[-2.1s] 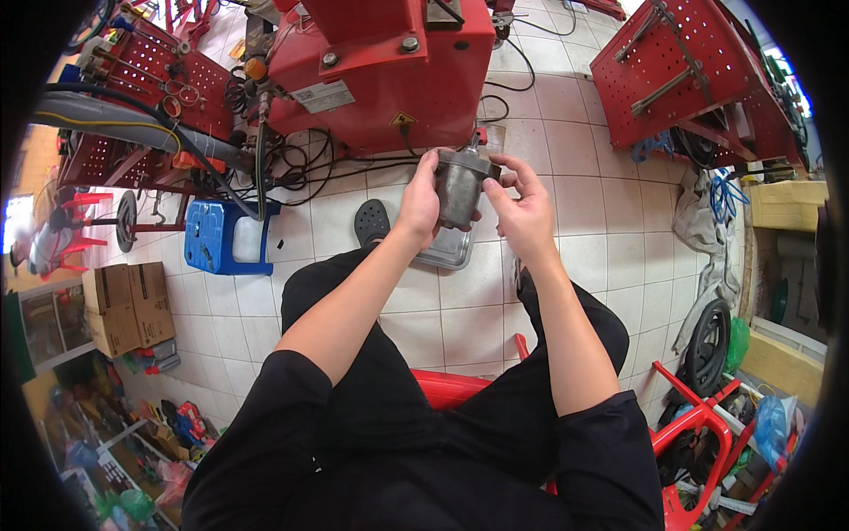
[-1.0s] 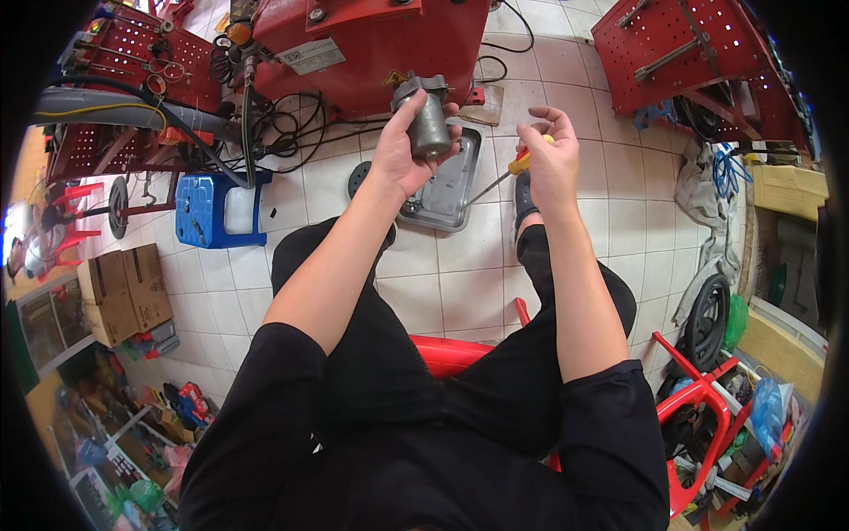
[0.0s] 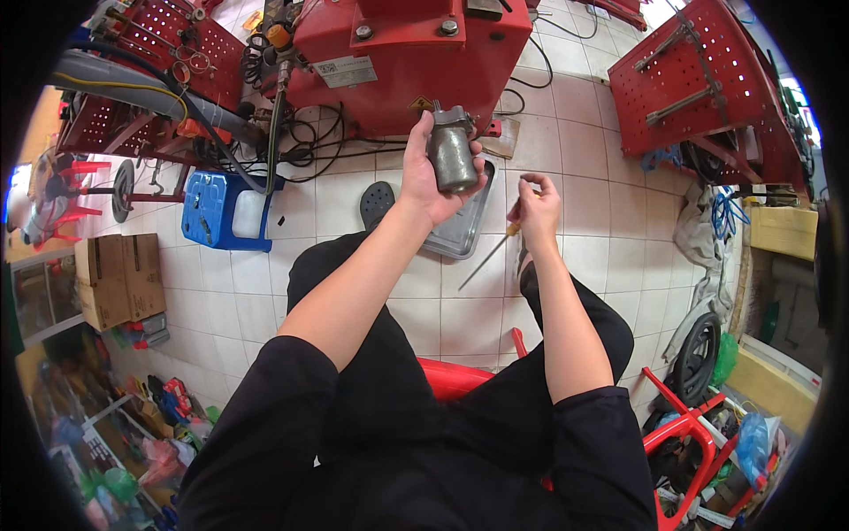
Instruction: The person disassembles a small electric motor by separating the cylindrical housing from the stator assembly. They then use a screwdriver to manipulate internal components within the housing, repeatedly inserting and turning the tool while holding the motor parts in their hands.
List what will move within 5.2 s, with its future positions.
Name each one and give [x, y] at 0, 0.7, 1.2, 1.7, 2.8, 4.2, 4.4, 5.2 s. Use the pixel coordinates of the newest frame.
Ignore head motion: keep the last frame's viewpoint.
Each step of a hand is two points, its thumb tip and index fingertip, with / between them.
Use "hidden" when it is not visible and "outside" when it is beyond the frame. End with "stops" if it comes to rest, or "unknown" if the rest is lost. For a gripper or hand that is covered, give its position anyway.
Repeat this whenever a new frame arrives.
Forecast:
gray cylindrical electric motor: [452, 151] [441, 160] [447, 144] [449, 155] [446, 227] [450, 243] stops
long screwdriver with yellow and red handle: [503, 240] [462, 302] [442, 266] [462, 251] [517, 331] hidden hidden hidden
left hand: [422, 112]/[470, 129] [405, 126]/[463, 143] [409, 108]/[467, 134] [416, 121]/[468, 141] [408, 191]/[462, 207] [435, 212]/[442, 210] [436, 213]/[439, 212] [440, 223]/[423, 221]
right hand: [521, 182]/[521, 181] [468, 209]/[470, 211] [470, 204]/[472, 210] [471, 185]/[467, 196] [504, 234]/[496, 247] [470, 237]/[475, 237] [469, 236]/[475, 235] [472, 243]/[471, 247]

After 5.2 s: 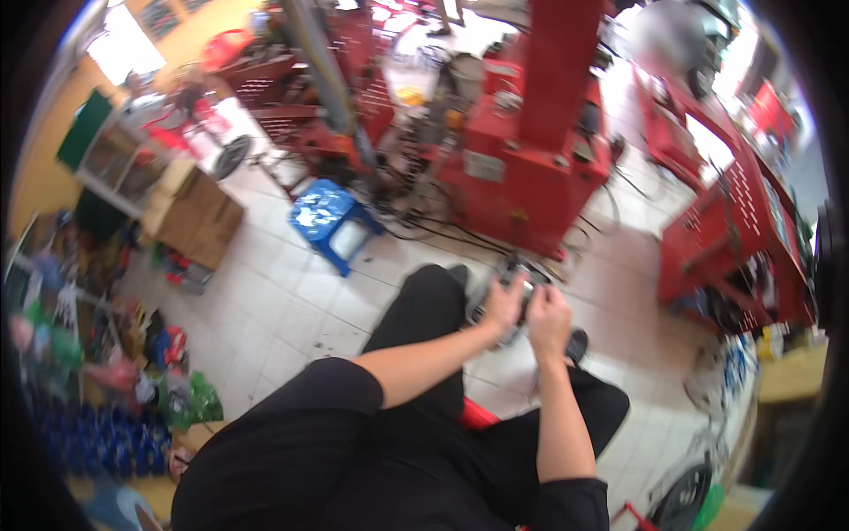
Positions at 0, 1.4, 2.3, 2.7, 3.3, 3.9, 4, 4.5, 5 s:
gray cylindrical electric motor: [521, 287] [528, 286] [520, 278] [517, 269] [490, 238] stops
long screwdriver with yellow and red handle: hidden hidden [590, 310] [633, 335] [551, 321] [538, 323] stops
left hand: [521, 272]/[505, 274] [524, 266]/[517, 269] [504, 250]/[529, 267] [496, 243]/[527, 258] [462, 224]/[496, 224] [467, 218]/[497, 227] stops
right hand: [539, 286]/[536, 293] [540, 282]/[543, 291] [619, 294]/[638, 274] [682, 337]/[700, 328] [581, 368]/[588, 353] [553, 382]/[562, 367] [552, 382]/[562, 366] [553, 381]/[562, 366] [561, 378]/[555, 369]

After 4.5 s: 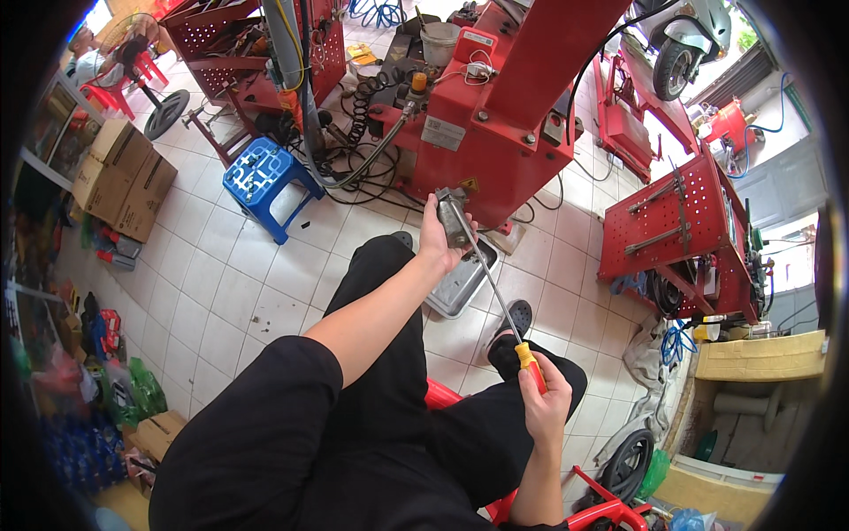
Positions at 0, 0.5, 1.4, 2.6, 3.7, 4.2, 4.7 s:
gray cylindrical electric motor: [454, 219] [455, 217] [460, 219] [463, 222] [467, 227] stops
long screwdriver with yellow and red handle: [507, 312] [506, 310] [501, 321] [491, 325] stops
left hand: [431, 194]/[461, 207] [432, 193]/[461, 207] [441, 192]/[465, 207] [445, 193]/[469, 210] [449, 197]/[473, 214] stops
right hand: [524, 370]/[530, 355] [530, 367]/[522, 358] [506, 366]/[509, 368] [495, 365]/[492, 373] [495, 364]/[486, 370] stops

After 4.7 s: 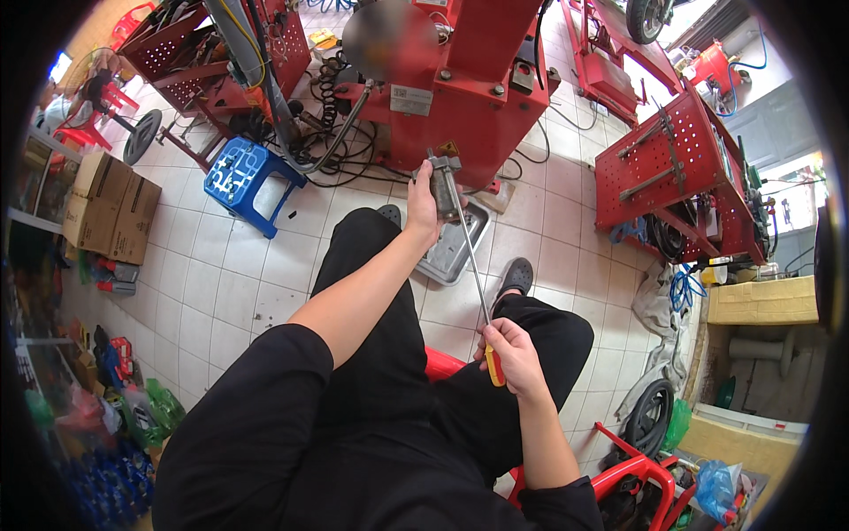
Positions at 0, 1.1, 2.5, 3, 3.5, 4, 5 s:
gray cylindrical electric motor: [444, 190] [446, 177] [454, 198] [454, 205] [466, 206] [448, 161] [457, 159]
long screwdriver with yellow and red handle: [480, 292] [461, 185] [499, 222] [493, 251] [557, 188] [492, 203] [488, 227]
left hand: [423, 162]/[450, 177] [418, 157]/[451, 163] [436, 176]/[467, 192] [435, 184]/[467, 198] [446, 179]/[476, 193] [434, 142]/[462, 150] [436, 139]/[467, 151]
right hand: [488, 325]/[481, 331] [481, 215]/[478, 204] [507, 214]/[510, 205] [504, 232]/[514, 234] [561, 153]/[563, 161] [476, 280]/[486, 240] [466, 281]/[481, 252]

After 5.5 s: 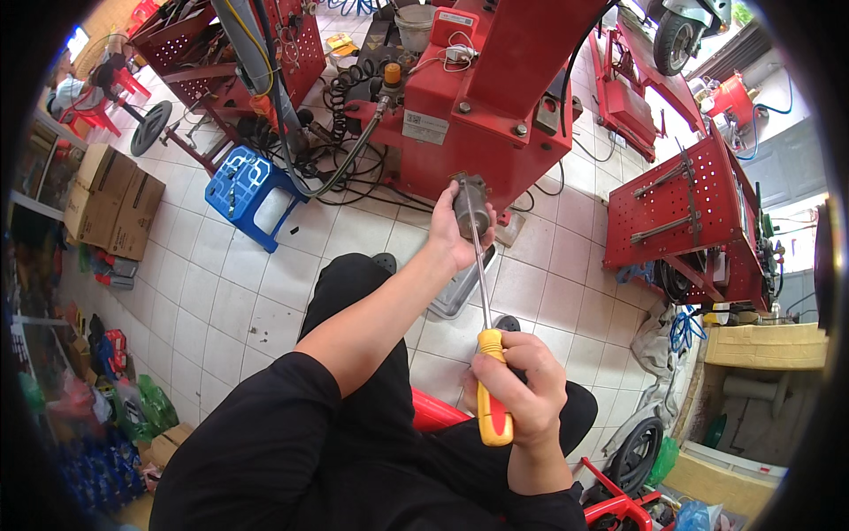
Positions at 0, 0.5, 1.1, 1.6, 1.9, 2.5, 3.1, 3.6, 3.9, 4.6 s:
gray cylindrical electric motor: [471, 207] [473, 209] [475, 212] [478, 213] [478, 216] [475, 216] [468, 218] [481, 229] stops
long screwdriver with yellow and red handle: [487, 323] [469, 327] [463, 331] [467, 330] [527, 326] [519, 327] [535, 316] [561, 325] [521, 337] [520, 327]
left hand: [454, 181]/[481, 198] [459, 182]/[481, 199] [463, 184]/[484, 200] [464, 186]/[486, 202] [467, 187]/[488, 203] [461, 188]/[486, 205] [455, 190]/[479, 206] [471, 201]/[490, 218] stops
right hand: [458, 377]/[472, 362] [455, 385]/[447, 372] [447, 391]/[439, 379] [452, 392]/[445, 376] [496, 355]/[552, 343] [491, 376]/[538, 330] [508, 372]/[572, 345] [540, 357]/[595, 341] [502, 385]/[547, 359] [487, 402]/[541, 374]

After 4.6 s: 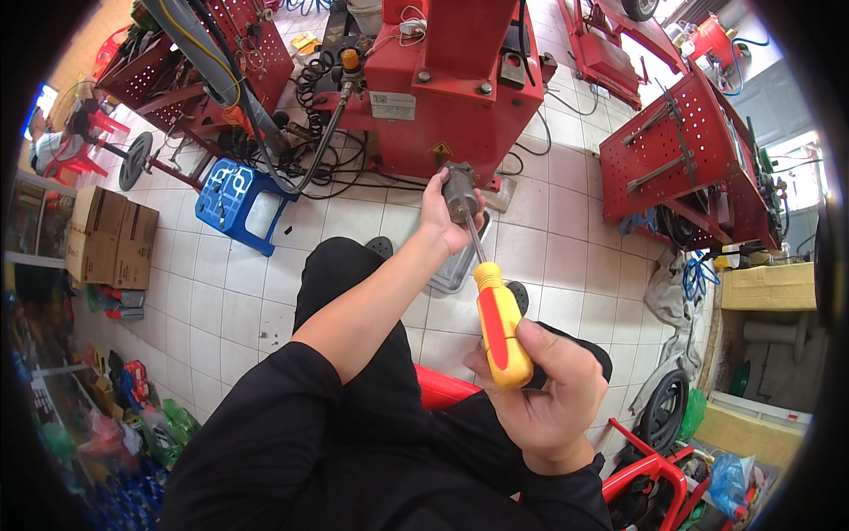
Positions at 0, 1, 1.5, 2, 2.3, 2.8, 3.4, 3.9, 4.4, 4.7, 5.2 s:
gray cylindrical electric motor: [460, 194] [463, 196] [463, 196] [464, 195] [463, 195] [463, 196] [461, 195] [450, 187] [445, 186] [445, 184] [429, 180]
long screwdriver with yellow and red handle: [488, 279] [496, 277] [496, 290] [501, 292] [478, 287] [494, 298] [495, 294] [498, 277] [503, 274] [510, 270] [519, 268]
left hand: [445, 169]/[468, 183] [450, 170]/[473, 185] [450, 170]/[473, 186] [450, 170]/[476, 185] [449, 170]/[475, 186] [451, 170]/[477, 186] [451, 166]/[470, 183] [436, 157]/[459, 173] [409, 169]/[456, 176] [408, 168]/[456, 176] [398, 165]/[437, 167]
right hand: [468, 366]/[517, 328] [470, 343]/[519, 309] [454, 366]/[486, 341] [462, 351]/[506, 320] [455, 372]/[465, 339] [463, 339]/[530, 330] [455, 332]/[508, 306] [488, 334]/[524, 300] [487, 330]/[513, 300] [502, 325]/[537, 295] [537, 300]/[563, 290]

